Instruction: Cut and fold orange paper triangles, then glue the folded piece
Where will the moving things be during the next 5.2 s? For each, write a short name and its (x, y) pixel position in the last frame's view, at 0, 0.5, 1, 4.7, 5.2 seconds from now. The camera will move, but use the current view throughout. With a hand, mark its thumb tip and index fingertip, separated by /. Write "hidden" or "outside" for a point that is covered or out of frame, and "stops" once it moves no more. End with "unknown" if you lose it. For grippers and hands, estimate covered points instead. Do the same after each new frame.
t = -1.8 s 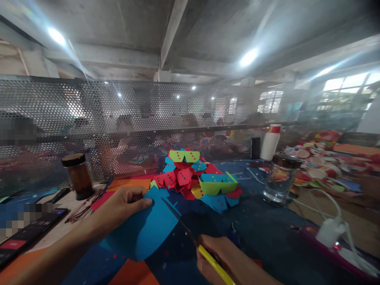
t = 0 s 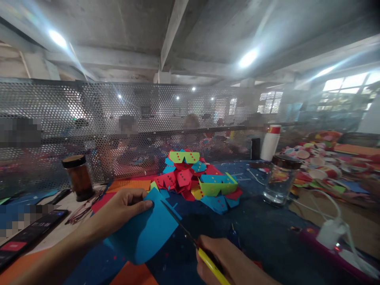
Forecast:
blue paper sheet: (145, 229) (149, 235) (152, 240) (154, 248) (153, 249)
left hand: (157, 202)/(151, 212) (160, 208)/(154, 217) (160, 208)/(156, 218) (163, 216)/(150, 228) (162, 216)/(151, 228)

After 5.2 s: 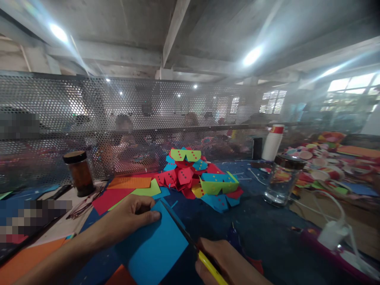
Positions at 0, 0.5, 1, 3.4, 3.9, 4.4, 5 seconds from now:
scissors with yellow and red handles: (195, 248) (195, 248) (195, 248) (202, 231) (201, 230) stops
blue paper sheet: (154, 245) (154, 247) (154, 247) (146, 188) stops
narrow blue paper strip: hidden (177, 214) (174, 216) (196, 265) stops
right hand: (199, 264)/(211, 277) (196, 280)/(210, 274) (198, 273)/(209, 279) (200, 241)/(209, 251) (200, 244)/(209, 252) (200, 245)/(208, 251) (199, 248)/(209, 252)

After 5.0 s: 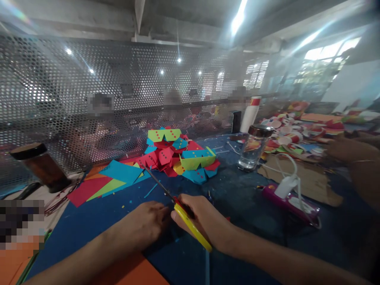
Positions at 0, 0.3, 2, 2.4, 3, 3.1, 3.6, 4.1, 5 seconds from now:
scissors with yellow and red handles: (176, 204) (179, 199) (178, 200) (179, 200) (181, 196) (183, 195) (185, 192) (185, 191) (182, 193)
left hand: (171, 221)/(170, 227) (168, 222)/(165, 228) (168, 219)/(167, 225) (168, 218)/(170, 225) (167, 222)/(169, 226) (167, 223)/(167, 225) (168, 221)/(162, 225) (155, 218)/(162, 216) (159, 215)/(156, 222)
right hand: (176, 218)/(184, 219) (175, 212)/(181, 217) (172, 215)/(178, 219) (172, 214)/(179, 219) (170, 209)/(178, 220) (169, 207)/(176, 216) (172, 199)/(177, 217) (173, 199)/(178, 213) (168, 206)/(176, 212)

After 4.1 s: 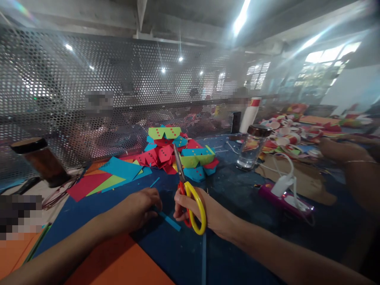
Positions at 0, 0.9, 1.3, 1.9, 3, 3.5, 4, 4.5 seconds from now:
scissors with yellow and red handles: (184, 187) (182, 188) (182, 189) (187, 181) (186, 189) (187, 186) (193, 180) (188, 186)
narrow blue paper strip: (170, 221) (170, 220) (170, 220) (168, 197) (173, 207) (175, 207) (178, 203) (173, 216)
left hand: (154, 213)/(161, 212) (158, 210)/(155, 217) (160, 208)/(158, 216) (166, 204)/(162, 205) (175, 206)/(170, 215) (177, 217)/(171, 220) (178, 229)/(172, 221) (175, 206)/(183, 220)
right hand: (172, 194)/(177, 208) (168, 200)/(175, 207) (168, 201)/(175, 206) (172, 195)/(178, 192) (169, 205)/(177, 199) (171, 197)/(180, 196) (176, 191)/(182, 193) (172, 202)/(178, 199)

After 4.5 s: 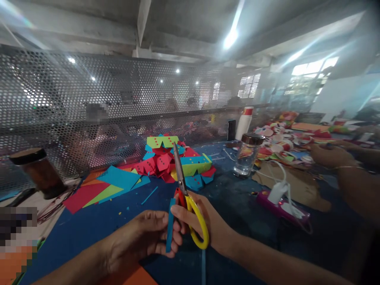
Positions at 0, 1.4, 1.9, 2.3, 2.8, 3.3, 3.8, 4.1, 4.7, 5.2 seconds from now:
scissors with yellow and red handles: (185, 196) (178, 199) (157, 208) (158, 211) (160, 215) (159, 221) stops
narrow blue paper strip: (170, 226) (144, 199) (126, 196) (130, 195) (133, 193) (129, 195) (127, 193) (126, 193) stops
left hand: (172, 216)/(180, 231) (148, 193)/(142, 197) (125, 184)/(120, 190) (126, 185)/(122, 189) (127, 186)/(121, 193) (125, 187)/(119, 194) (123, 184)/(115, 192) (121, 184)/(114, 192) (120, 183)/(112, 192) (118, 183)/(109, 193)
right hand: (169, 212)/(175, 209) (166, 211)/(174, 214) (146, 217)/(163, 227) unknown

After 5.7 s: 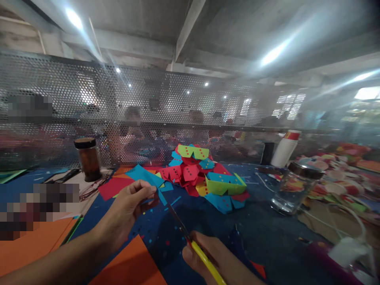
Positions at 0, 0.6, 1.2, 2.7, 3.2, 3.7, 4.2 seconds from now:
right hand: (180, 248)/(193, 260) (177, 259)/(194, 261) (179, 249)/(194, 260) (179, 249)/(196, 261) (179, 248)/(197, 262) (177, 256)/(198, 264) (178, 255)/(196, 260)

